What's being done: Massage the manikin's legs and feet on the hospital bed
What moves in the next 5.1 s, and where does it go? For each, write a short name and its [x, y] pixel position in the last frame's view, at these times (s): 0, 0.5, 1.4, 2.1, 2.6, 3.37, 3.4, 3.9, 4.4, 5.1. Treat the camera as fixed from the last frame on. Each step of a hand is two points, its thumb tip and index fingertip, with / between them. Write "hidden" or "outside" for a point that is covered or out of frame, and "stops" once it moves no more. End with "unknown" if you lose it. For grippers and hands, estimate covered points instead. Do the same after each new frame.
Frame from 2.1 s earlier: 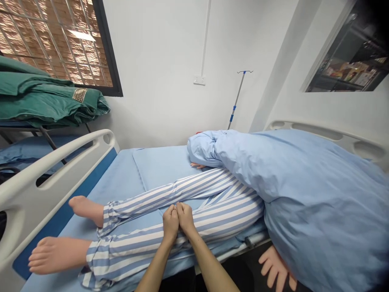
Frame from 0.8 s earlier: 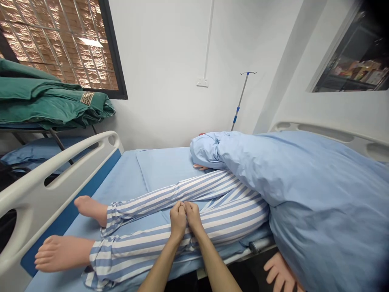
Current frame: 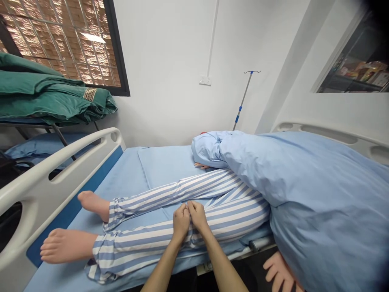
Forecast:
left hand: [187, 209]/[187, 215] [191, 207]/[192, 212] [194, 207]/[195, 213] [198, 207]/[200, 212] [198, 204]/[199, 209] [199, 206]/[202, 211] [199, 206]/[202, 212] [198, 202]/[200, 206] [200, 205]/[203, 211] [201, 203]/[203, 208]
right hand: [190, 201]/[192, 211] [194, 201]/[195, 209] [190, 203]/[191, 198] [204, 199]/[199, 205] [203, 202]/[202, 211] [203, 200]/[203, 210] [203, 200]/[202, 210] [205, 201]/[204, 196] [203, 200]/[200, 207] [206, 200]/[205, 195]

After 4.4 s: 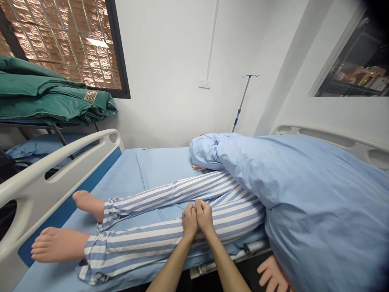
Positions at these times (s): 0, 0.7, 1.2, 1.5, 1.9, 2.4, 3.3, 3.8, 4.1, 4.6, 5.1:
left hand: [194, 206]/[196, 212] [194, 203]/[196, 208] [195, 207]/[198, 213] [196, 206]/[198, 212] [200, 204]/[201, 210] [200, 206]/[202, 212] [202, 206]/[205, 211] [203, 207]/[206, 212] [207, 199]/[210, 205] [205, 206]/[209, 211] [206, 200]/[209, 205]
right hand: [196, 200]/[193, 207] [200, 201]/[199, 196] [201, 197]/[201, 207] [201, 201]/[203, 210] [203, 201]/[203, 209] [201, 202]/[202, 211] [206, 197]/[208, 208] [206, 197]/[208, 207] [211, 195]/[211, 204] stops

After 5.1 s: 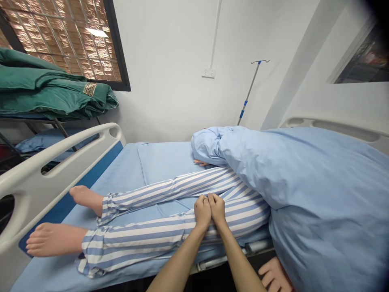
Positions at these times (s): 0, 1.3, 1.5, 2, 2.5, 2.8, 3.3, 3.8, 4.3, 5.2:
left hand: [206, 199]/[209, 204] [214, 196]/[217, 203] [214, 201]/[217, 206] [213, 201]/[217, 206] [221, 197]/[223, 202] [220, 203]/[224, 208] [222, 202]/[225, 208] [227, 197]/[230, 202] [227, 198]/[230, 203] [233, 195]/[237, 200]
right hand: [210, 194]/[212, 204] [218, 193]/[218, 202] [219, 193]/[220, 203] [219, 192]/[221, 202] [226, 193]/[225, 202] [225, 193]/[226, 203] [225, 193]/[228, 203] [232, 192]/[233, 202] [234, 188]/[236, 199] [239, 188]/[240, 198]

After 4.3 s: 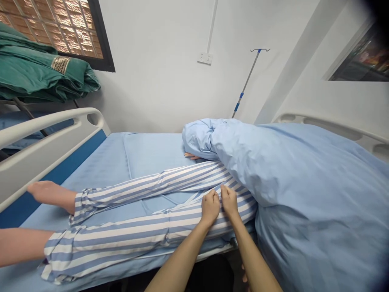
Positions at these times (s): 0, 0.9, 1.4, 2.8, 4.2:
manikin's left leg in striped pajamas: [144, 232] [144, 232] [144, 232] [144, 232] [155, 233]
left hand: [215, 196]/[218, 201] [222, 192]/[226, 198] [225, 191]/[226, 197] [233, 189]/[238, 193] outside/[11, 232]
right hand: [223, 186]/[224, 197] [229, 186]/[229, 196] [229, 190]/[226, 198] [239, 187]/[236, 195] [203, 192]/[207, 198]

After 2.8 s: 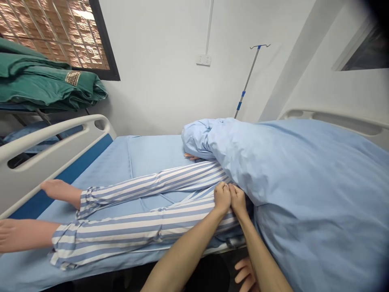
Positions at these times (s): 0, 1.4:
left hand: [225, 187]/[229, 191] [8, 224]/[23, 222]
right hand: [230, 185]/[228, 193] [195, 190]/[200, 197]

